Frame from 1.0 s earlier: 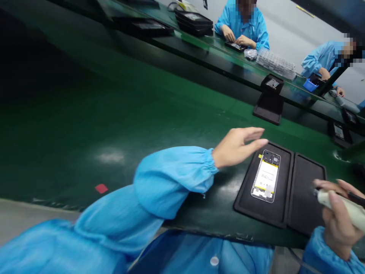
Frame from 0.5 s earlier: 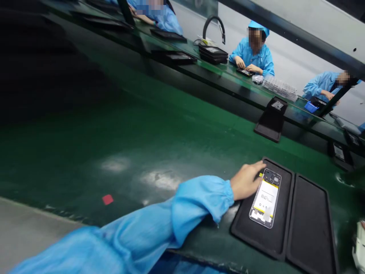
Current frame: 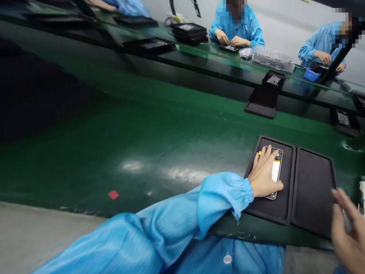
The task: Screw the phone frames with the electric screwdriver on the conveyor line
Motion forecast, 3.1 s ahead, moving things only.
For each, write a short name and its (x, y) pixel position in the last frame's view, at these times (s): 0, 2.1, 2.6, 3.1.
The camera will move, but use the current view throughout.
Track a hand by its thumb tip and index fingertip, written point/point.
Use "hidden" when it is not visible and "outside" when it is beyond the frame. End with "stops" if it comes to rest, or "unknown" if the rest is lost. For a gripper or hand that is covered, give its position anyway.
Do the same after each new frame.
empty black tray: (262, 100) (262, 100) (282, 124) (302, 148)
left hand: (278, 184)/(277, 150) (232, 108)/(232, 109) unknown

